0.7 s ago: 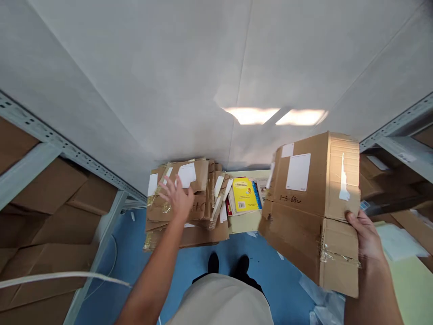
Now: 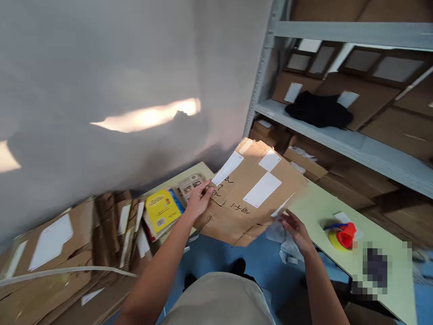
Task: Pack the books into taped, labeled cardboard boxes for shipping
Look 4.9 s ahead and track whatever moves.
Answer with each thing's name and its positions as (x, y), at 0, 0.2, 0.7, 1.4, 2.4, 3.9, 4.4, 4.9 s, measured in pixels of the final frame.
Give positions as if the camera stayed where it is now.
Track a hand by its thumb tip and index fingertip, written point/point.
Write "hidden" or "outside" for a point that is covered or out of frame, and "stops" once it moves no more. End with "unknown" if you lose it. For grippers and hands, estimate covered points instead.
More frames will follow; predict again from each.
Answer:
brown cardboard box with white labels: (249, 192) (295, 192) (360, 203) (353, 170) (349, 188) (338, 189) (337, 193) (337, 193)
blue and orange tape dispenser: (342, 236) (342, 236) (342, 236) (342, 236) (342, 236) (342, 236) (342, 236) (367, 241)
left hand: (213, 188)/(215, 181) (259, 185)/(261, 181) (315, 188)/(319, 187) (322, 178)/(320, 178) (317, 190)/(316, 183) (300, 195)/(307, 181) (306, 191)/(305, 184) (305, 191)/(305, 181)
right hand: (292, 222)/(295, 206) (332, 216)/(350, 202) (371, 235)/(366, 236) (384, 210)/(352, 209) (357, 224)/(349, 217) (337, 218)/(348, 210) (360, 231)/(357, 232) unknown

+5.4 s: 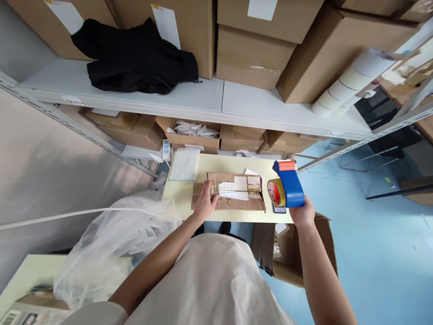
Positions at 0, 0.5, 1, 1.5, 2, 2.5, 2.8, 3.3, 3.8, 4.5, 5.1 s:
brown cardboard box with white labels: (235, 191) (223, 198) (222, 199) (222, 199) (232, 191) (237, 191) (244, 188) (243, 187) (242, 185) (246, 185) (238, 189)
blue and orange tape dispenser: (287, 185) (246, 188) (242, 195) (260, 185) (257, 187) (259, 187) (264, 186) (284, 189) (269, 192) (280, 195) (264, 199)
left hand: (217, 196)/(211, 181) (215, 187)/(213, 178) (228, 181)/(230, 182) (192, 177)/(191, 181) (206, 189)/(208, 191) (225, 212)/(230, 176) (221, 208)/(226, 174) (216, 208)/(222, 176) (216, 211)/(218, 179) (255, 211)/(257, 191) (256, 217)/(258, 197)
right hand: (299, 190)/(289, 186) (261, 194)/(256, 191) (260, 199)/(256, 193) (263, 181)/(269, 184) (260, 186)/(267, 190) (261, 187)/(268, 190) (265, 187)/(271, 189) (287, 192)/(292, 194) (268, 192)/(273, 194) (278, 196)/(285, 200) (256, 196)/(259, 198)

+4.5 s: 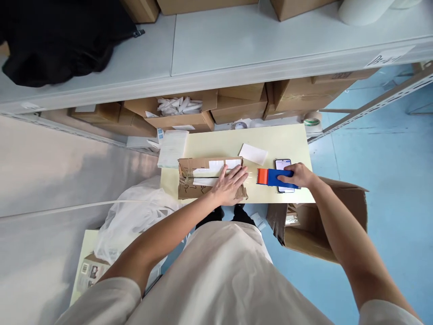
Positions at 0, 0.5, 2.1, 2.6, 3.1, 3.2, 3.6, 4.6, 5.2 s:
brown cardboard box with white labels: (211, 178) (207, 181) (176, 190) (165, 195) (171, 178) (177, 176) (186, 177) (174, 175) (213, 172)
blue and orange tape dispenser: (276, 178) (258, 183) (249, 187) stops
left hand: (244, 198)/(248, 174) (245, 204)/(249, 181) (185, 199)/(179, 175) (161, 187)/(170, 167) (181, 171)/(171, 156) (187, 176)/(176, 155) (196, 195)/(182, 162) (196, 195)/(189, 171) (168, 161)/(158, 158)
right hand: (276, 177)/(288, 181) (249, 179)/(255, 179) unknown

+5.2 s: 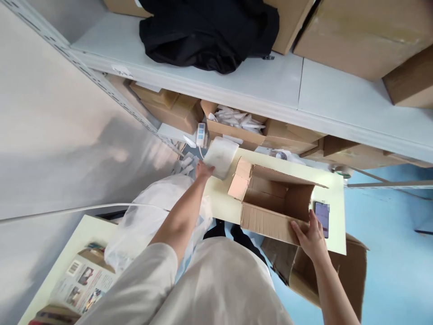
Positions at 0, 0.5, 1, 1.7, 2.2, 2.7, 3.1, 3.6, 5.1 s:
brown cardboard box with white labels: (276, 200) (272, 198) (273, 197) (274, 207) (275, 204) (277, 195) (279, 193) (277, 194) (274, 211)
blue and orange tape dispenser: (311, 227) (311, 227) (311, 227) (311, 227) (311, 227) (311, 227) (311, 227) (311, 227) (313, 217)
white wrapped book package: (221, 157) (215, 159) (239, 168) (291, 200) (284, 203) (287, 207) (287, 207) hidden hidden
left hand: (214, 168)/(203, 161) (205, 167)/(201, 163) (194, 180)/(185, 163) (271, 183)/(275, 174) (268, 199)/(266, 181) (235, 193)/(231, 179) (250, 229)/(254, 203) (248, 193)/(254, 172) unknown
right hand: (292, 221)/(310, 209) (291, 218)/(303, 205) (294, 210)/(294, 203) (296, 211)/(304, 202) (295, 210)/(299, 201) (307, 189)/(306, 172) (299, 211)/(306, 175) (299, 208)/(300, 192) (321, 204)/(312, 205)

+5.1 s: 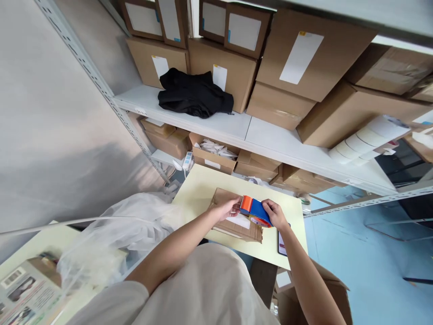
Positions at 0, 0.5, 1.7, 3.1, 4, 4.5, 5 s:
brown cardboard box with white labels: (235, 218) (235, 218) (237, 213) (233, 210) (232, 210) (221, 201) (226, 198)
blue and orange tape dispenser: (256, 211) (266, 219) (264, 214) (282, 225) (263, 225) stops
right hand: (263, 204)/(261, 209) (271, 212)/(272, 219) (267, 210)/(268, 217) (262, 218)/(263, 222) (247, 237)/(251, 219) unknown

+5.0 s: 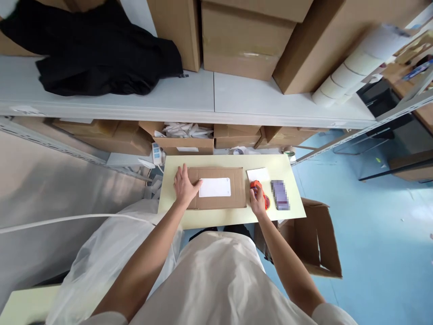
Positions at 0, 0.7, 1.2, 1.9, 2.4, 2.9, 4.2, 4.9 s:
brown cardboard box with white labels: (215, 188) (230, 185) (236, 186) (234, 190) (230, 193) (225, 186) (227, 186) (227, 173)
blue and orange tape dispenser: (257, 195) (255, 195) (264, 198) (249, 223) (242, 222) (244, 210) (244, 242) (249, 178)
left hand: (202, 180)/(186, 165) (243, 179)/(239, 168) (267, 180)/(264, 183) (241, 185)/(238, 184) (238, 189)/(237, 185) (231, 182)/(227, 175) (234, 179)/(236, 159) (231, 181)/(224, 160)

